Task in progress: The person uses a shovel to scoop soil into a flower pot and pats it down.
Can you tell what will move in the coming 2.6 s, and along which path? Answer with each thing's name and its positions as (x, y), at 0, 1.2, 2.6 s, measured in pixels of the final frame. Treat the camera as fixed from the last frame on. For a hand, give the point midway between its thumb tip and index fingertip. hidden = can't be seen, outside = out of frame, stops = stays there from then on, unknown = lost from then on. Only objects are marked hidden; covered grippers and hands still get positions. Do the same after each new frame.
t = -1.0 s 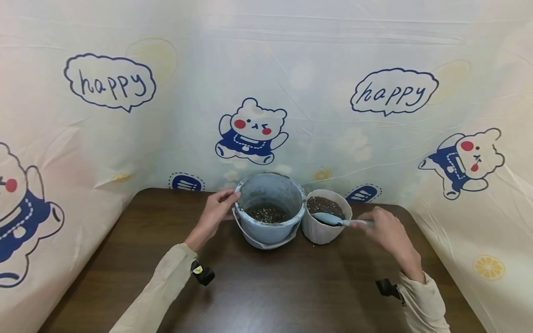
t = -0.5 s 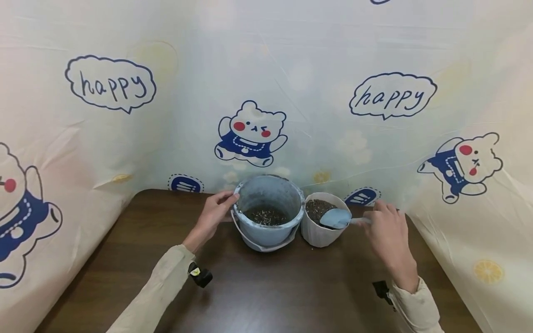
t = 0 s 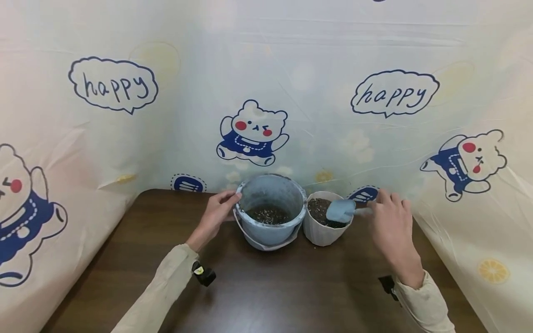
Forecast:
light blue plastic shovel: (350, 211) (330, 189) hidden
right hand: (358, 211) (339, 198) unknown

